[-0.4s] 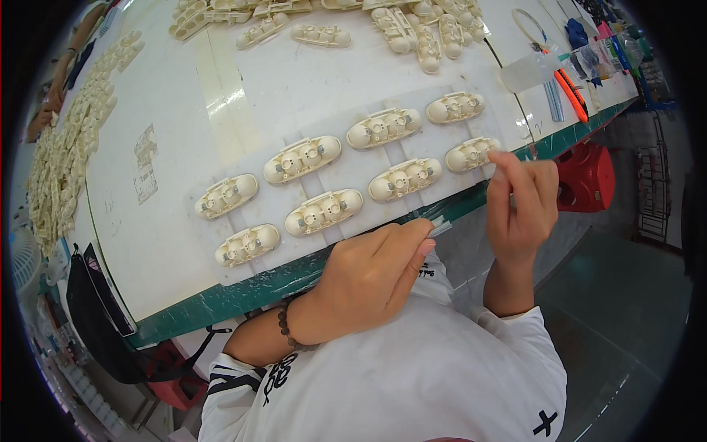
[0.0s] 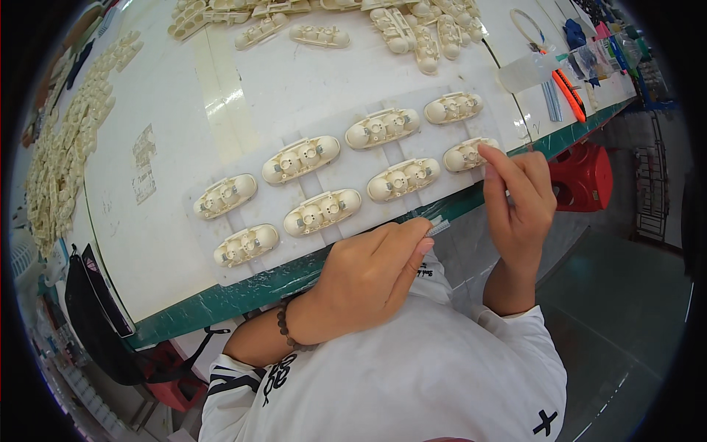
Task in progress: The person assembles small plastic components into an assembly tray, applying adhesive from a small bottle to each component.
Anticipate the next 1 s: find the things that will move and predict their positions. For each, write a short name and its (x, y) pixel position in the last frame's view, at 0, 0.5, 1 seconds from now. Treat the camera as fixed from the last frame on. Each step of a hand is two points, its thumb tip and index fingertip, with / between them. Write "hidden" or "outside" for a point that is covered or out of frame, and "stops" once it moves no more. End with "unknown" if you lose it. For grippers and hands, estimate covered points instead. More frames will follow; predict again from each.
right hand: (484, 174)/(482, 148) (450, 226)/(444, 205) (499, 160)/(501, 137)

